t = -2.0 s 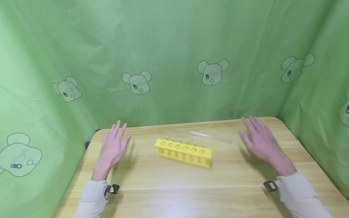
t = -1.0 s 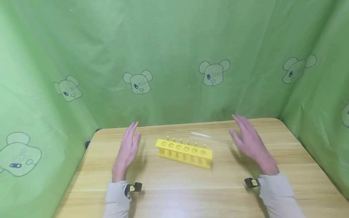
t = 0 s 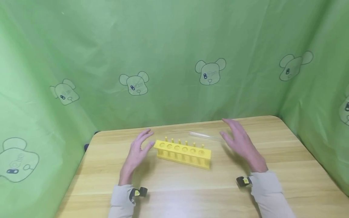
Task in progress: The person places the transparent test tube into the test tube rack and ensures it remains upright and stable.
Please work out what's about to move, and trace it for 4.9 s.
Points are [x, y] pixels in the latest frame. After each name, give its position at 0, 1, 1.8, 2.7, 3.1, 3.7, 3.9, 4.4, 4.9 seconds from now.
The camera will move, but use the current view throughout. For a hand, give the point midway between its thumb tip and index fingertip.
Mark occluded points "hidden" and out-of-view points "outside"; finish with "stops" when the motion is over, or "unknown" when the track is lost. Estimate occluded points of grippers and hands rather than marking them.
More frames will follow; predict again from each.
transparent test tube: [209, 137] [209, 137] [209, 137] [209, 137] [208, 136] [209, 137] [210, 137] [212, 134] [216, 129]
left hand: [163, 137] [172, 144] stops
right hand: [230, 124] [224, 133] [222, 136] [222, 136] [221, 136] [221, 137] [223, 137] [227, 134] [231, 130]

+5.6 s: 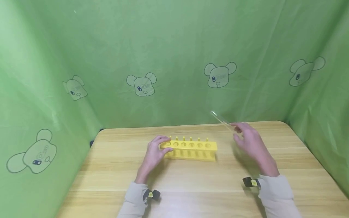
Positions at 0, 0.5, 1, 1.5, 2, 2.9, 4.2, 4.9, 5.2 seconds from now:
transparent test tube: [226, 124] [231, 120] [233, 119] [233, 118] [229, 118] [228, 117] [222, 120] [217, 122] [214, 123]
right hand: [241, 129] [242, 124] [241, 122] [241, 120] [237, 121] [235, 119] [230, 120] [226, 122] [223, 123]

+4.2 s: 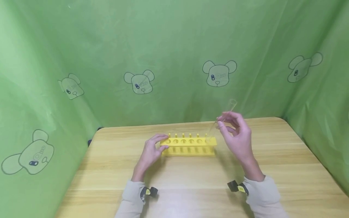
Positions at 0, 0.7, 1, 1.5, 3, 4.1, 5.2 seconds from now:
transparent test tube: [221, 119] [216, 121] [213, 122] [208, 123] [201, 126] [198, 126] [192, 124]
right hand: [229, 119] [225, 121] [222, 122] [217, 124] [210, 126] [206, 125] [201, 124]

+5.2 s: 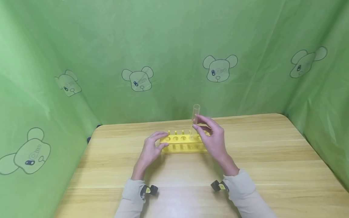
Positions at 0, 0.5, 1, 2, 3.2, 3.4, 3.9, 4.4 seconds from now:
transparent test tube: [194, 122] [193, 122] [193, 123] [192, 124] [193, 128] stops
right hand: [203, 121] [202, 121] [201, 122] [201, 123] [201, 127] stops

